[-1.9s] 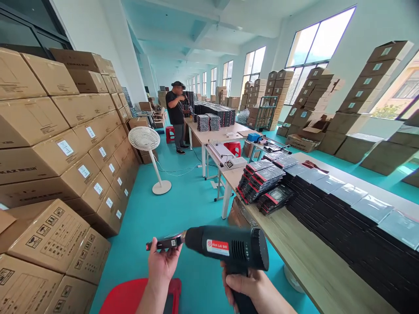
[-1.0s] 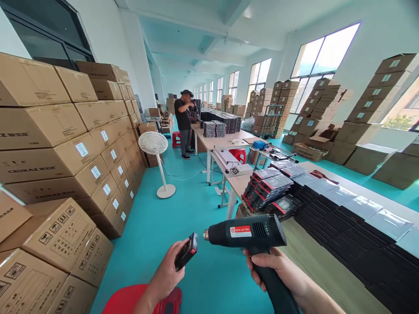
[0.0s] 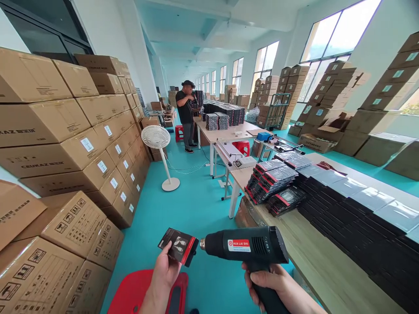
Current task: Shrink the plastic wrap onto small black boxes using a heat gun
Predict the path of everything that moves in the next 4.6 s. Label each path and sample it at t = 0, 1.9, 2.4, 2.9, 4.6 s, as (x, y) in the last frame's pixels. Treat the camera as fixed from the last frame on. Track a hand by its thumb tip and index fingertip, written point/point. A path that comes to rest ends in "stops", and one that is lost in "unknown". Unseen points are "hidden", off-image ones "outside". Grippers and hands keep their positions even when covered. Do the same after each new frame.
black heat gun: (249, 246) hidden (242, 244) hidden (233, 248)
small black plastic-wrapped box: (179, 246) (176, 252) (182, 277) (181, 268) (178, 246)
left hand: (174, 243)/(176, 237) (170, 249)/(172, 236) (178, 246)/(189, 247) (178, 241)/(189, 241) (183, 248)/(181, 240)

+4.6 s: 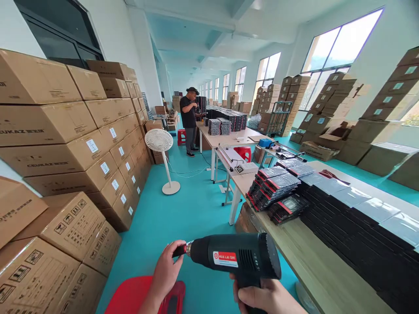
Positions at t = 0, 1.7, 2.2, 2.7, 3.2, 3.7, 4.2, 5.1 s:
black heat gun: (238, 256) (225, 253) (249, 245) (248, 236) (228, 247) (238, 254) (248, 261) (244, 254)
small black plastic-wrapped box: (181, 250) (176, 246) (187, 247) (183, 254) (180, 261) (171, 259) (184, 249) (184, 247)
left hand: (185, 254)/(184, 244) (178, 251)/(181, 243) (183, 251)/(185, 241) (180, 249)/(183, 243) (176, 247)/(178, 249) (166, 251)/(166, 250) (179, 251)/(179, 244) (181, 250)/(181, 242)
right hand: (241, 288)/(234, 279) (232, 288)/(227, 277) (248, 277)/(241, 272) (243, 268)/(237, 262) (232, 283)/(228, 277) unknown

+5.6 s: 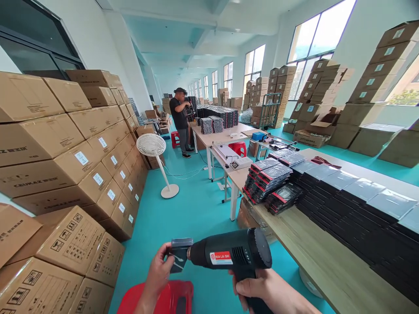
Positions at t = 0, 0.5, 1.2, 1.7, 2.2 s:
black heat gun: (233, 252) (228, 261) (222, 273) (206, 267) (210, 237)
small black plastic-wrapped box: (179, 255) (176, 275) (172, 268) (174, 252) (177, 253)
left hand: (179, 253)/(178, 246) (172, 253)/(179, 250) (166, 250)/(178, 248) (167, 243)/(172, 242) (174, 250)/(176, 242)

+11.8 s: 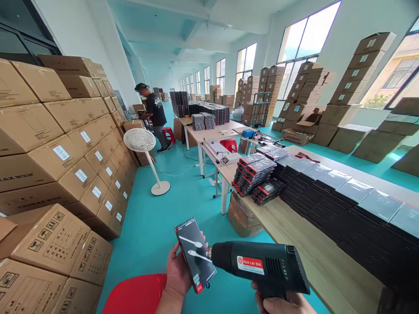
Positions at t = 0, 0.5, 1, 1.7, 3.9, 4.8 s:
black heat gun: (260, 255) (273, 244) (251, 239) (238, 226) hidden (226, 271)
small black plastic-wrapped box: (195, 255) (203, 267) (204, 271) (198, 258) (176, 244) (173, 252)
left hand: (183, 241)/(196, 230) (197, 243)/(211, 246) (198, 243)/(210, 249) (192, 237)/(206, 240) (173, 235)/(181, 230) (163, 246)/(173, 238)

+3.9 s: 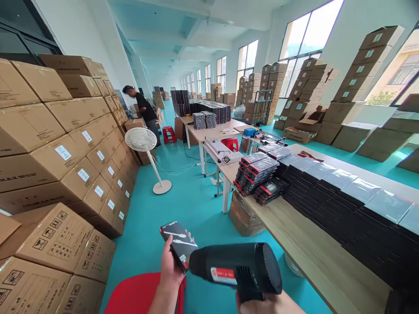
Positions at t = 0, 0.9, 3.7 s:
small black plastic-wrapped box: (179, 244) (176, 252) (184, 271)
left hand: (176, 235)/(184, 230) (166, 245)/(176, 238) (178, 245)/(194, 242)

